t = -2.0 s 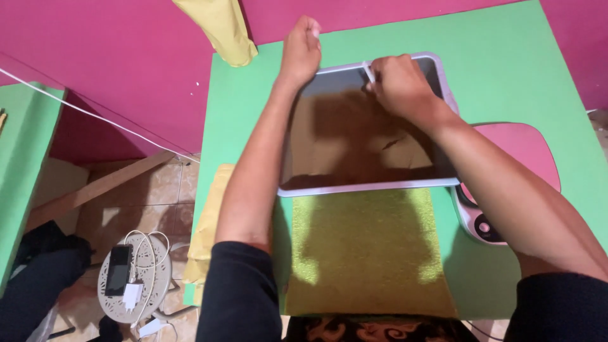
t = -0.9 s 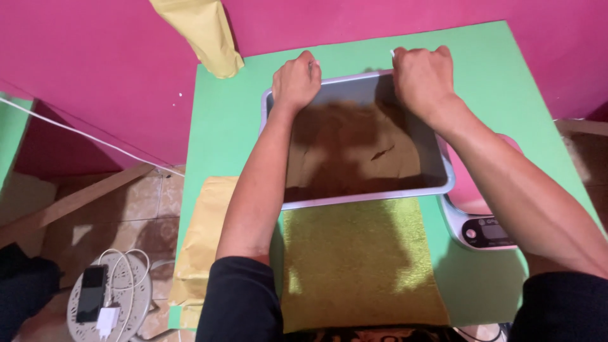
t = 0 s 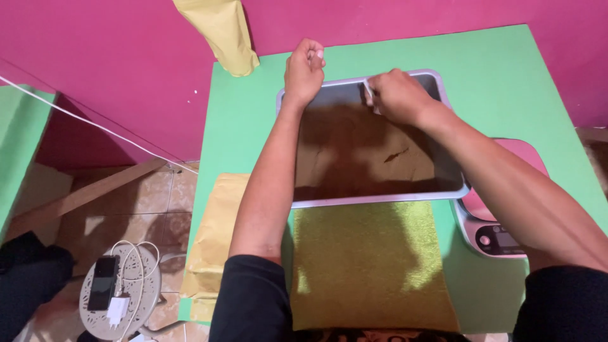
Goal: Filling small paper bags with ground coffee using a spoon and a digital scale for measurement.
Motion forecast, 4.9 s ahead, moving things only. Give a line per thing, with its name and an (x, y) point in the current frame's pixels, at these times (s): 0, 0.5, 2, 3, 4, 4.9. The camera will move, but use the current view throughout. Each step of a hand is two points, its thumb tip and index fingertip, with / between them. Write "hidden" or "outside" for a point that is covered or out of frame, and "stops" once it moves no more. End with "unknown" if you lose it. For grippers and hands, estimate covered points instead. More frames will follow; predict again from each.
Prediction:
white plastic spoon: (369, 93) (351, 89) (316, 103) (323, 146) (387, 123) (373, 163)
left hand: (318, 53)/(322, 53) (317, 44)/(317, 56) (301, 35)/(308, 51) (298, 34)/(306, 46) (302, 36)/(308, 48) (308, 38)/(308, 53)
right hand: (379, 106)/(376, 106) (364, 103)/(363, 108) (326, 104)/(319, 113) (323, 154)/(325, 160) (381, 123)/(382, 129) (368, 164)/(384, 172)

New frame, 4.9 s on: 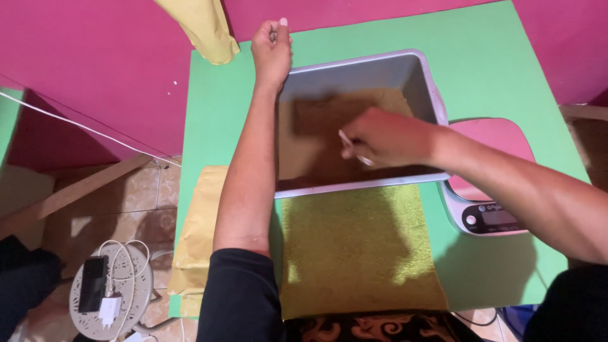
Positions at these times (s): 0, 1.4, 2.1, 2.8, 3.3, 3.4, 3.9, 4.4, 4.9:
white plastic spoon: (353, 148) (295, 118) (304, 86) (337, 145) (305, 110) (299, 130) (329, 124) (365, 94) (383, 100)
left hand: (283, 21)/(284, 37) (280, 19)/(283, 37) (280, 20)/(283, 36) (280, 20)/(282, 36) (274, 18)/(280, 32) (274, 18)/(280, 32) (288, 24)/(286, 41) (302, 32)/(294, 49) (295, 23)/(290, 41)
right hand: (349, 149)/(365, 157) (285, 117)/(293, 116) (310, 98)/(319, 98) (323, 156)/(340, 152) (291, 117)/(305, 111) (287, 133)/(297, 127) (317, 121)/(328, 111) (355, 83)/(363, 91) (372, 89)/(386, 93)

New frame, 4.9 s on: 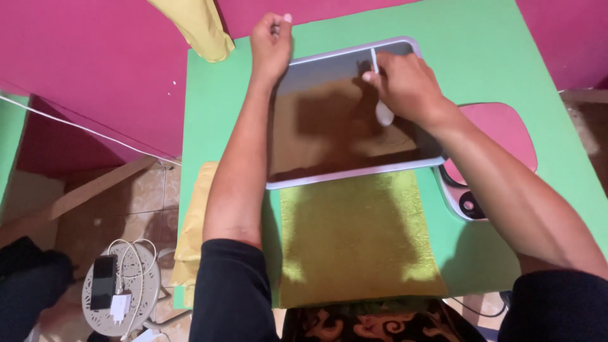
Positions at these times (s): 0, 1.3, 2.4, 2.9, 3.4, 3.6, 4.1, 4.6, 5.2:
white plastic spoon: (379, 89) (393, 154) stops
stack of yellow paper bags: (194, 228) (221, 248) (220, 236) (205, 232) (206, 238) (183, 239) (213, 230) (218, 232) (192, 225)
left hand: (288, 15)/(284, 33) (189, 215)/(179, 225) (216, 231)/(204, 217) (202, 229)/(183, 202) (213, 240)/(190, 210) (186, 246)/(167, 211) (219, 232)/(197, 202) (231, 228)/(200, 206) (201, 227)/(188, 203)
right hand: (367, 78)/(382, 82) (258, 222)/(262, 216) (253, 230)/(258, 217) (270, 225)/(268, 211) (272, 221)/(268, 204) (268, 224)/(267, 210) (265, 225)/(261, 202) (268, 230)/(265, 204) (262, 231)/(259, 204)

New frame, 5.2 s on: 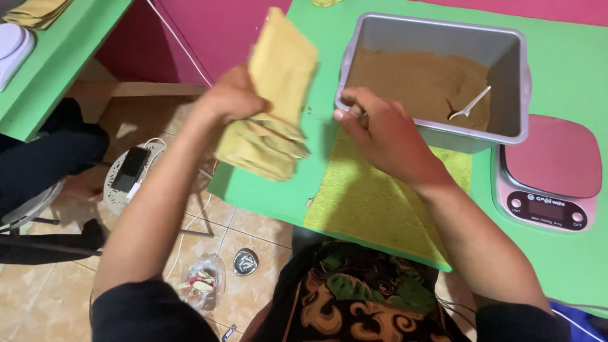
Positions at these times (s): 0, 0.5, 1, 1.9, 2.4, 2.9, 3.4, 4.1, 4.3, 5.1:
stack of yellow paper bags: (272, 100) (258, 95) (298, 83) (220, 93) (246, 108) (215, 95) (295, 108) (258, 105) (257, 106) (277, 141)
left hand: (272, 112)/(264, 94) (255, 113)/(235, 99) (289, 92)/(288, 80) (215, 110)/(202, 96) (239, 115)/(233, 104) (216, 107)/(209, 93) (288, 114)/(281, 97) (242, 129)/(233, 96) (264, 100)/(265, 96) (284, 208)/(266, 153)
right hand: (338, 116)/(341, 99) (342, 121)/(344, 104) (346, 127)/(344, 108) (357, 131)/(358, 113) (361, 134)/(362, 117) (364, 133)/(363, 118) (374, 135)/(372, 119) (361, 150)/(362, 134) (327, 154)/(332, 135) (294, 114)/(310, 94)

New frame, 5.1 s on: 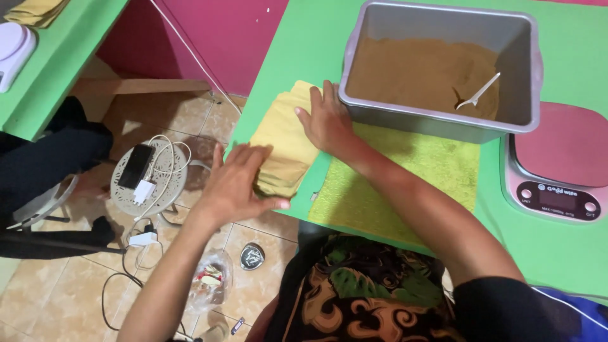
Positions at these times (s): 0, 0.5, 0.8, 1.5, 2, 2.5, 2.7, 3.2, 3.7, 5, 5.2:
stack of yellow paper bags: (283, 141) (274, 150) (272, 151) (290, 150) stops
single yellow paper bag: hidden hidden hidden (278, 144) (279, 131) (355, 112) (388, 144) (418, 150) (409, 152) (386, 137) (391, 132)
left hand: (291, 206)/(271, 150) (309, 211)/(273, 161) (307, 207)/(271, 165) (305, 206)/(270, 166) (305, 215)/(265, 162) (389, 208)/(331, 112) (448, 223)/(463, 118) (468, 219)/(476, 103) (459, 222)/(485, 112) (493, 149)/(486, 148) (488, 150)/(480, 149)
right hand: (298, 109)/(313, 89) (282, 102)/(301, 89) (286, 110)/(299, 98) (289, 110)/(295, 95) (285, 92)/(284, 88) (422, 98)/(424, 101) (473, 134)/(469, 137) (482, 133)/(455, 131) (468, 161)/(486, 121) (470, 167)/(496, 158) (468, 167)/(499, 158)

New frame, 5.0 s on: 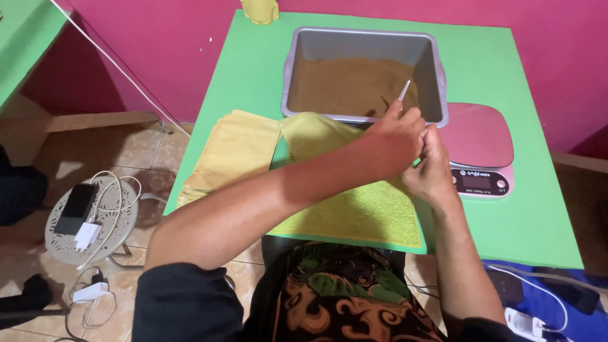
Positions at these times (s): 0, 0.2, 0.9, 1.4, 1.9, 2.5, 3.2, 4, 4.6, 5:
single yellow paper bag: (328, 139) (331, 134) (341, 138) (348, 138) (358, 134) (361, 131) (361, 143) (373, 178) (390, 176) (391, 175)
left hand: (417, 140)/(412, 140) (412, 141)/(407, 141) (420, 163)/(414, 154) (384, 143)/(395, 142) (311, 146)/(293, 121) (308, 144)/(297, 133) (302, 154)/(304, 156) (300, 175)/(309, 171) (319, 198)/(320, 193) (312, 182)/(321, 169)
right hand: (403, 158)/(421, 147) (401, 158)/(423, 147) (403, 175)/(410, 178) (415, 159)/(408, 155) (416, 156)/(425, 145) (409, 153)/(407, 150) (401, 155)/(397, 149) (427, 215)/(418, 199) (448, 215)/(433, 175) (450, 233)/(431, 192)

